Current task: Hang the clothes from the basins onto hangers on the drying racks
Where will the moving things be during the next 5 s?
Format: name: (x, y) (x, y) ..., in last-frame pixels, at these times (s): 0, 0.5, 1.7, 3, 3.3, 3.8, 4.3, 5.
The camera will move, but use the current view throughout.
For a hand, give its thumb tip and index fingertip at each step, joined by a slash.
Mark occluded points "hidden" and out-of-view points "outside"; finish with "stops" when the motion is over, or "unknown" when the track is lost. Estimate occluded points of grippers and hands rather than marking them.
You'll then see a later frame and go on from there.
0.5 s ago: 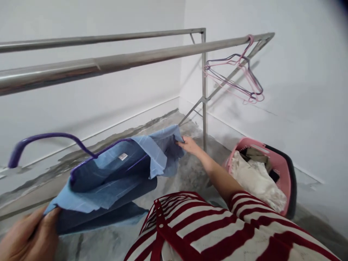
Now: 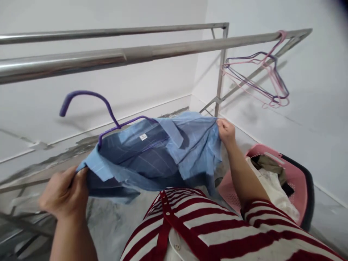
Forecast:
light blue collared shirt: (155, 156) (150, 157) (157, 158) (151, 178) (155, 175) (167, 167) (157, 169) (156, 173)
purple hanger: (122, 132) (119, 139) (178, 116) (176, 146) (148, 160) (177, 139) (176, 139) (163, 147)
left hand: (86, 175)/(89, 162) (84, 181)/(86, 170) unknown
right hand: (213, 122)/(210, 126) (211, 116)/(213, 122) (182, 128)/(181, 128) (181, 148)/(177, 147) (167, 159)/(163, 157) (184, 141)/(180, 141) (183, 141)/(181, 142) (173, 147)/(172, 148)

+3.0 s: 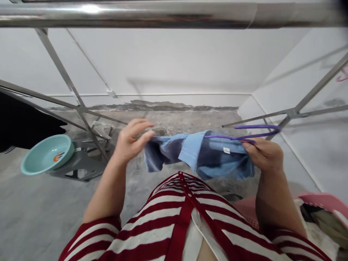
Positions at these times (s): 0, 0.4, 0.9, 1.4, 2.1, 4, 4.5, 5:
light blue collared shirt: (201, 154) (198, 154) (210, 153) (198, 150) (201, 153) (179, 137) (175, 147) (170, 146)
purple hanger: (235, 139) (198, 138) (236, 133) (233, 133) (219, 134) (145, 104) (167, 123) (176, 121)
left hand: (153, 133)/(153, 128) (173, 132)/(173, 131) (163, 141)/(161, 133) unknown
right hand: (241, 144)/(234, 141) (216, 146)/(210, 143) (244, 139)/(238, 137) (242, 139)/(237, 138) (229, 139)/(224, 140) (240, 136)/(235, 136) (242, 135)/(238, 129) (207, 129)/(201, 129)

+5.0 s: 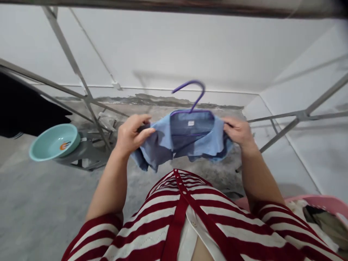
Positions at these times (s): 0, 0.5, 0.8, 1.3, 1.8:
light blue collared shirt: (184, 139) (172, 139) (169, 139) (159, 150) (144, 152)
purple hanger: (191, 115) (178, 104) (183, 111) (168, 117) (122, 126)
left hand: (154, 130)/(151, 121) (124, 134)/(124, 132) (108, 140)/(114, 144) (115, 149)/(116, 141) (91, 149)/(95, 145)
right hand: (222, 124)/(216, 124) (208, 116)/(205, 116) (209, 123)/(207, 122) (198, 126)/(196, 126) unknown

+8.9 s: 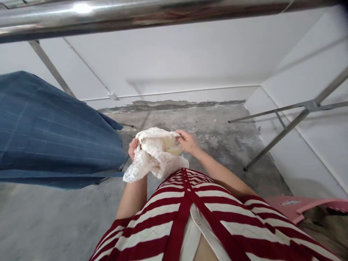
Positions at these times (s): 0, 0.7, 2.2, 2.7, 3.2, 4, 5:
white lace top: (155, 154) (201, 149) (208, 160) (203, 158) (198, 156) (182, 140) (195, 145)
pink hanger: outside outside outside outside outside (228, 166) (223, 153)
left hand: (135, 135)/(150, 140) (177, 141)/(180, 139) (192, 145)/(189, 143) unknown
right hand: (175, 138)/(171, 135) (199, 131)/(200, 133) (285, 140)/(285, 136) outside outside (234, 169)/(228, 165) (227, 151)/(217, 151)

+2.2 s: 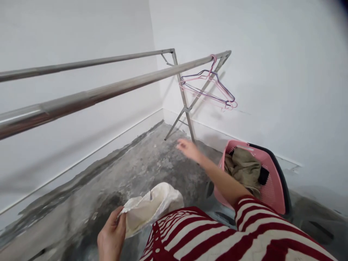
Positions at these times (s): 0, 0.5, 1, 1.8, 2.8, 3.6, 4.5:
white lace top: (152, 207) (145, 212) (136, 219) (103, 225) (113, 222) (111, 235) (129, 212)
pink hanger: (209, 88) (209, 84) (202, 95) (151, 212) (133, 210) (104, 206) (105, 210)
right hand: (179, 147)/(178, 143) (219, 102)/(220, 98) (208, 109)/(207, 109) (166, 201)/(162, 200) (145, 196)/(143, 201) (151, 180)/(150, 177) (163, 161)/(163, 160)

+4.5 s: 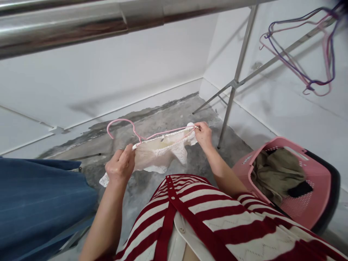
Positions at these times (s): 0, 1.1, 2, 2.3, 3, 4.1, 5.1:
white lace top: (158, 154) (169, 145) (176, 149) (175, 149) (172, 158) (57, 234) (90, 228)
pink hanger: (144, 144) (142, 145) (176, 126) (171, 129) (140, 155) outside (57, 214)
left hand: (132, 150)/(131, 145) (132, 152)/(131, 148) (113, 161)/(115, 160) unknown
right hand: (194, 127)/(193, 127) (210, 128)/(209, 124) (212, 124)/(211, 123) (208, 128)/(206, 127) (202, 126)/(198, 126) (64, 217)/(79, 202) (110, 196)/(118, 190)

